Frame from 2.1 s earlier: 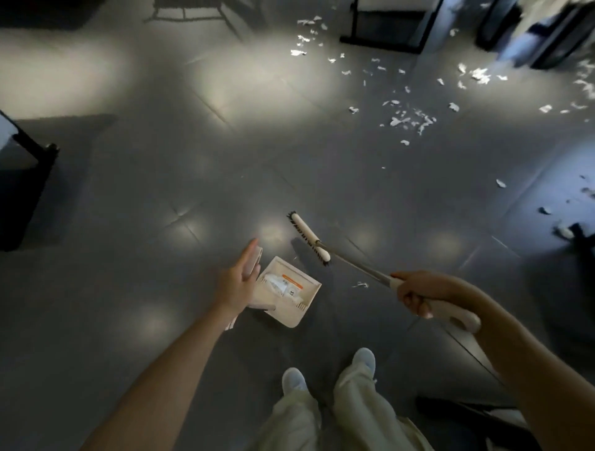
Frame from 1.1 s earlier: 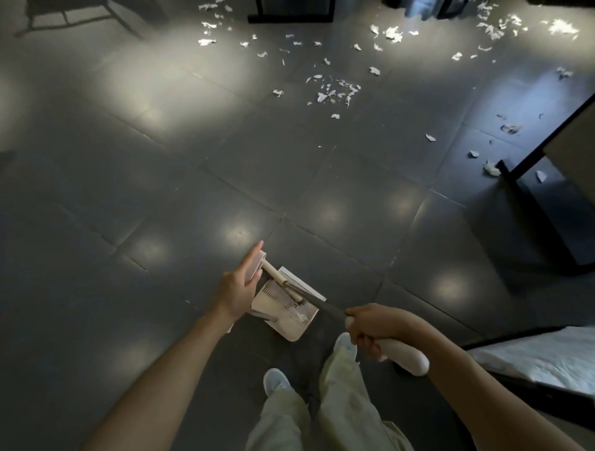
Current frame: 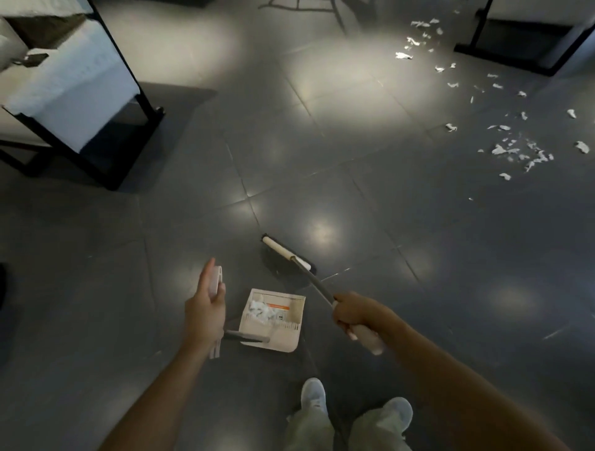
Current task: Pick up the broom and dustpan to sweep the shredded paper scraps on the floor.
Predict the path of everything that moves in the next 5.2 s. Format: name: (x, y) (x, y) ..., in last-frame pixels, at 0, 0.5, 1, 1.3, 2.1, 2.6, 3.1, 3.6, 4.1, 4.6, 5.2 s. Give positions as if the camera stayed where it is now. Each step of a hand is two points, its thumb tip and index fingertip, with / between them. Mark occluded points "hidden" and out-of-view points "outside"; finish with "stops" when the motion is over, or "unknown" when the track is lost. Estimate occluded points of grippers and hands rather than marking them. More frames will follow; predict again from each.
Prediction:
broom with metal shaft and white grip: (316, 284) (313, 289) (468, 178) (574, 159) outside outside outside outside outside outside outside
beige long-handled dustpan: (271, 320) (279, 289) (410, 189) (514, 151) outside outside outside outside outside outside outside
bunch of white paper scraps: (264, 312) (271, 280) (407, 183) (514, 146) outside outside outside outside outside outside outside
left hand: (222, 284)/(212, 262) (239, 259)/(233, 236) (380, 154)/(384, 130) (496, 113)/(501, 91) outside outside outside outside outside outside outside
right hand: (338, 319)/(333, 314) (341, 314)/(335, 315) (497, 211)/(484, 205) (593, 188)/(570, 185) outside outside outside outside outside outside outside

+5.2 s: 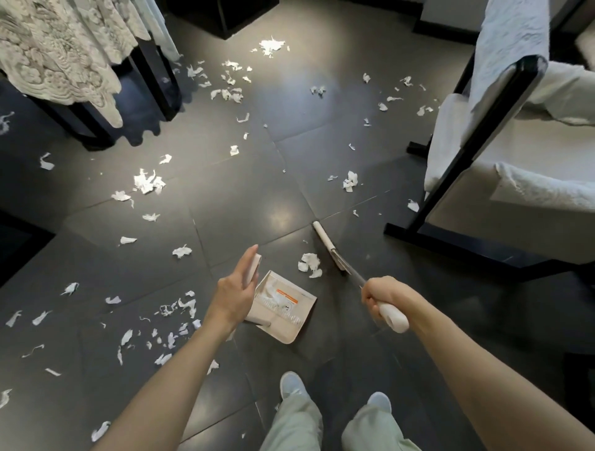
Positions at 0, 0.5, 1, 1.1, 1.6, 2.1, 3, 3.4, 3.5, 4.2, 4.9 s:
broom with metal shaft and white grip: (351, 272) (310, 280) (362, 198) (376, 181) (426, 144) (366, 119) (329, 108) (346, 73) (353, 67) (403, 29) outside
beige long-handled dustpan: (281, 308) (279, 284) (307, 215) (316, 198) (334, 131) (324, 112) (307, 91) (309, 77) (311, 70) (357, 24) (363, 2)
bunch of white paper scraps: (278, 301) (293, 251) (306, 209) (316, 192) (335, 127) (325, 108) (309, 87) (313, 73) (315, 67) (360, 22) outside
left hand: (257, 272)/(256, 242) (261, 239)/(261, 213) (280, 192)/(280, 170) (288, 173)/(289, 152) (314, 118)/(323, 93) (318, 90)/(324, 79) (311, 67)/(319, 54) (303, 53)/(310, 40) (305, 46)/(311, 34) (349, 9)/(352, 1) outside
right hand: (370, 302)/(363, 301) (334, 301)/(324, 300) (380, 227)/(374, 212) (388, 209)/(382, 200) (426, 167)/(423, 170) (370, 139)/(369, 133) (339, 115)/(334, 125) (357, 84)/(353, 85) (363, 78)/(363, 77) (407, 37)/(404, 42) outside/(396, 8)

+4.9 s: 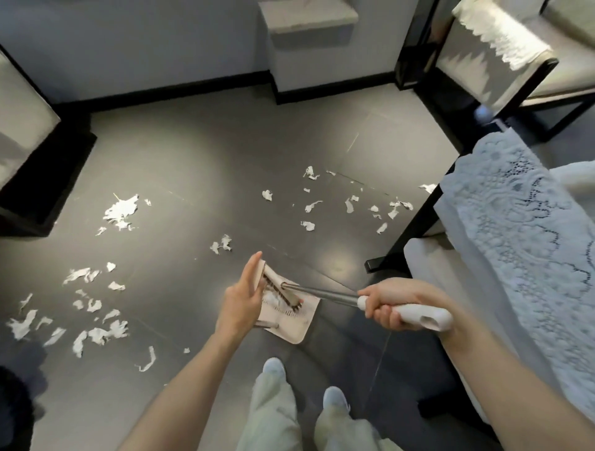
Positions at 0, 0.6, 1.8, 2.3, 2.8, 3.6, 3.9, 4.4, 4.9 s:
broom with metal shaft and white grip: (330, 296) (351, 175) (495, 103) (560, 112) (518, 110) (467, 95) (422, 99) (371, 98) (384, 133)
beige long-handled dustpan: (286, 310) (290, 188) (428, 60) (484, 56) (481, 55) (432, 26) (401, 35) (342, 40) (340, 42)
bunch of white paper scraps: (279, 299) (290, 180) (432, 56) (489, 53) (485, 53) (438, 23) (407, 33) (347, 37) (345, 39)
left hand: (263, 276)/(261, 251) (271, 165)/(273, 144) (430, 33)/(439, 23) (480, 30)/(490, 20) (493, 33)/(506, 21) (436, 14)/outside (403, 20)/(418, 7) (348, 18)/(361, 10) (339, 16)/(351, 4)
right hand: (369, 312)/(351, 297) (356, 206)/(357, 191) (481, 120)/(479, 115) (546, 122)/(539, 126) (510, 116)/(506, 127) (456, 102)/(457, 109) (407, 105)/(410, 115) (356, 109)/(358, 118) (363, 144)/(362, 148)

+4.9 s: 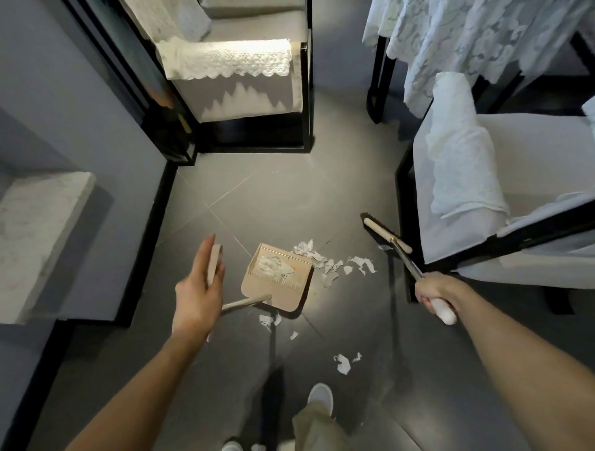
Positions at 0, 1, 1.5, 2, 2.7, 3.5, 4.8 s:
broom with metal shaft and white grip: (407, 262) outside (218, 411) outside outside outside outside
beige long-handled dustpan: (276, 278) outside outside outside outside outside outside
bunch of white paper scraps: (274, 268) outside outside outside outside outside outside
left hand: (223, 259)/(211, 229) outside outside outside outside outside outside
right hand: (429, 302)/(421, 303) outside outside/(242, 448) outside outside outside outside

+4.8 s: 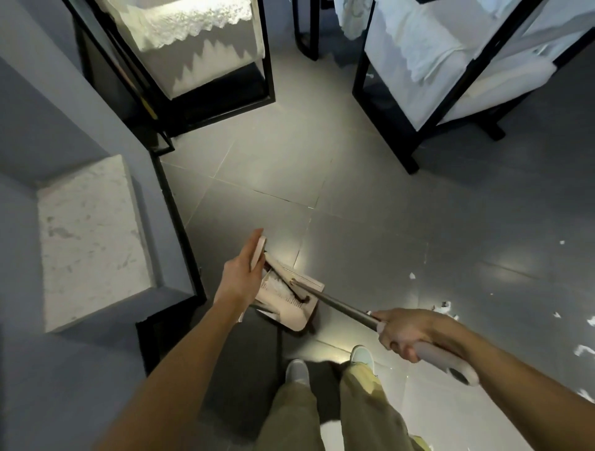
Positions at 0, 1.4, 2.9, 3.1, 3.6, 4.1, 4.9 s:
broom with metal shaft and white grip: (342, 308) (340, 237) outside outside hidden hidden hidden
beige long-handled dustpan: (288, 298) (308, 224) outside outside hidden hidden hidden
bunch of white paper scraps: (282, 289) (308, 216) outside outside hidden hidden hidden
left hand: (263, 252)/(261, 223) (270, 188)/(267, 166) outside outside unknown
right hand: (384, 347)/(366, 334) (374, 264)/(363, 262) outside outside unknown

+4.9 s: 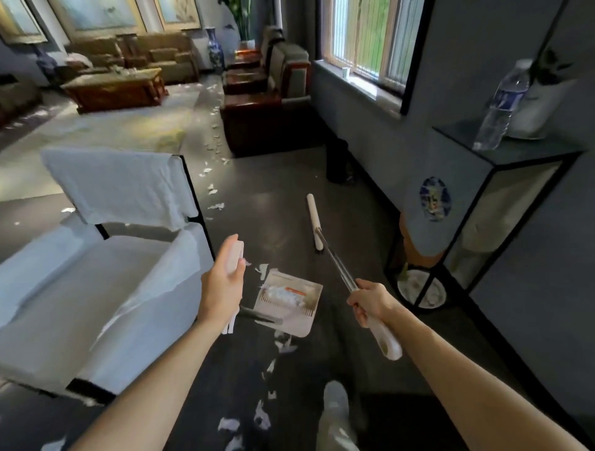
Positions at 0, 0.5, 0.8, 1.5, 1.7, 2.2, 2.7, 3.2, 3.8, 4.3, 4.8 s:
broom with metal shaft and white grip: (339, 268) (327, 156) (304, 130) (271, 101) (267, 96) (254, 97) (254, 93) (257, 89) (254, 90) (257, 83) (257, 79)
beige long-handled dustpan: (287, 303) (300, 170) (286, 142) (253, 103) (247, 97) (231, 97) (233, 97) (240, 94) (242, 95) (240, 88) (254, 66)
bunch of white paper scraps: (285, 297) (297, 167) (285, 139) (253, 102) (247, 96) (232, 96) (235, 95) (242, 93) (244, 94) (243, 86) (256, 65)
left hand: (241, 258)/(237, 235) (268, 148)/(262, 137) (262, 125)/(259, 112) (242, 91)/(239, 84) (238, 85)/(237, 79) (230, 85)/(232, 80) (238, 82)/(242, 77) (250, 81)/(255, 76) (255, 88)/(261, 85) (258, 75)/(261, 75) (266, 50)/(267, 51)
right hand: (351, 304)/(357, 281) (332, 169)/(336, 165) (309, 139)/(313, 136) (273, 106)/(277, 107) (269, 100)/(273, 101) (248, 102)/(258, 102) (245, 98)/(256, 100) (245, 95)/(257, 95) (242, 93)/(253, 95) (245, 87)/(255, 88) (246, 83)/(256, 84)

